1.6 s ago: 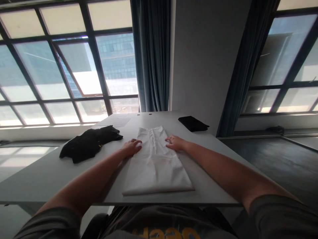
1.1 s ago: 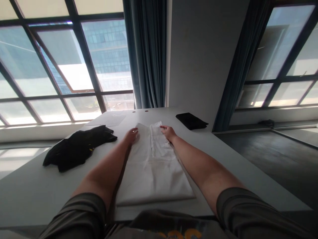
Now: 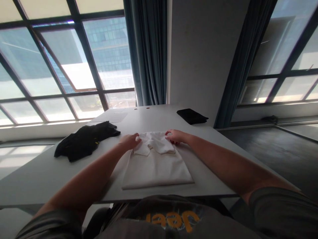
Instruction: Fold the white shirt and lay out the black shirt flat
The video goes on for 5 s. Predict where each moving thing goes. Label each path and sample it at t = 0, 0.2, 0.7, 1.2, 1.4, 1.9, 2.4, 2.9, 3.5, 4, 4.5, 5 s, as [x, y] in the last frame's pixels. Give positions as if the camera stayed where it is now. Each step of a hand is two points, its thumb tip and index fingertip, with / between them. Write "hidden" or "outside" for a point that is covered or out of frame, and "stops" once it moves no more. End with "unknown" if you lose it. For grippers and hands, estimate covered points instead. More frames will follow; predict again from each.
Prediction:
white shirt: [156, 159] [157, 160] [149, 157] [150, 161] [148, 165] [144, 166] [149, 167] [144, 164] [145, 164] [149, 152] [154, 156] [152, 158]
left hand: [140, 139]/[138, 136] [140, 141]/[138, 138] [134, 135]/[133, 134] [138, 142]/[134, 142] [133, 146]/[130, 144] [127, 145]/[125, 145] [145, 145]/[145, 139] [128, 190]/[138, 175] [121, 189]/[130, 180] [126, 144]/[125, 145] [150, 148]/[150, 144] [140, 144]/[140, 142]
right hand: [165, 139]/[165, 136] [165, 142]/[164, 136] [167, 138]/[166, 136] [163, 139]/[165, 136] [163, 142]/[164, 138] [160, 145]/[162, 142] [157, 148]/[152, 142] [168, 190]/[151, 171] [177, 172]/[170, 174] [165, 138]/[163, 138] [166, 142]/[166, 143] [168, 141]/[168, 142]

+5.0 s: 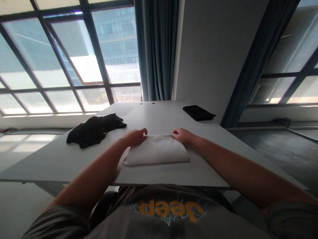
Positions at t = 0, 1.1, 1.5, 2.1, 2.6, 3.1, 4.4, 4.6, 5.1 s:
white shirt: [157, 151] [168, 136] [178, 94] [188, 104] [195, 111] stops
black shirt with print: [89, 132] [89, 132] [89, 132] [89, 132] [89, 132] [87, 132] [127, 133] stops
left hand: [145, 137]/[145, 135] [146, 137]/[143, 142] [144, 141]/[143, 143] [143, 141]/[142, 144] [141, 139]/[142, 139] [101, 130]/[94, 126] [138, 134]/[142, 130] stops
right hand: [173, 135]/[172, 136] [173, 122]/[168, 119] [189, 90]/[188, 85] unknown

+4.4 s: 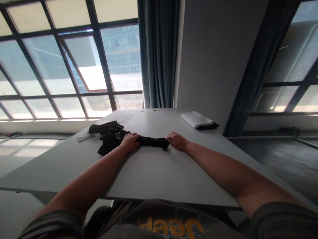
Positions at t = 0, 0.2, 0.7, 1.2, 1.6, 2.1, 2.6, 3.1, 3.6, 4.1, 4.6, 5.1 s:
black shirt with print: [126, 141] [126, 142] [125, 142] [136, 144] [133, 146] [146, 140] [155, 150] [152, 164] [161, 168] [162, 168] [160, 156] [159, 158]
left hand: [138, 142]/[142, 138] [138, 143]/[142, 138] [138, 143]/[141, 140] [141, 140]/[142, 137] [150, 147]/[151, 144] [145, 148]/[147, 146] [151, 145]/[147, 148] [146, 145]/[142, 140] [164, 156]/[169, 149] [146, 143]/[146, 141] [125, 132]/[126, 130] [142, 143]/[143, 140]
right hand: [167, 140]/[168, 144] [165, 139]/[163, 140] [164, 146]/[158, 147] [170, 129]/[170, 130] [162, 149]/[156, 144] [171, 134]/[171, 134] [176, 136]/[179, 134] [159, 151]/[158, 151] [166, 143]/[165, 138] [168, 140]/[166, 141] [186, 133]/[184, 132] [171, 139]/[168, 137]

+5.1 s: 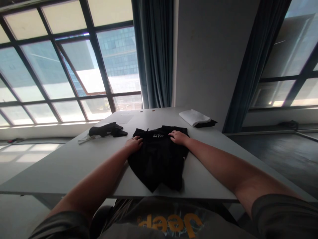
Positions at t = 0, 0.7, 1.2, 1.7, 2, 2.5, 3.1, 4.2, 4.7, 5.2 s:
black shirt with print: [159, 156] [155, 159] [155, 160] [155, 162] [155, 162] [155, 162] stops
left hand: [142, 143]/[143, 140] [123, 140]/[119, 140] [138, 140]/[137, 143] [136, 142]/[136, 137] [136, 140]/[138, 138] [135, 136]/[136, 137] [132, 135]/[131, 135] [137, 142]/[137, 145] [137, 139]/[137, 139] [138, 142]/[139, 140]
right hand: [170, 138]/[168, 136] [187, 130]/[187, 128] [177, 134]/[176, 133] [177, 138]/[176, 137] [173, 138]/[175, 139] [173, 135]/[174, 136] [174, 134]/[174, 133] [174, 137]/[172, 134] [171, 140]/[172, 141] [170, 139]/[168, 137]

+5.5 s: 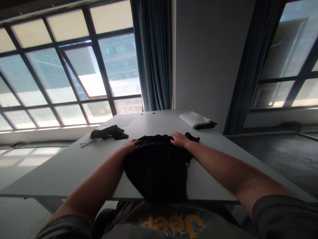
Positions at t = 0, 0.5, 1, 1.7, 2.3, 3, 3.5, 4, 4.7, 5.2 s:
left hand: [139, 145]/[140, 142] [134, 142]/[132, 142] [136, 143]/[138, 140] [137, 146]/[138, 144] stops

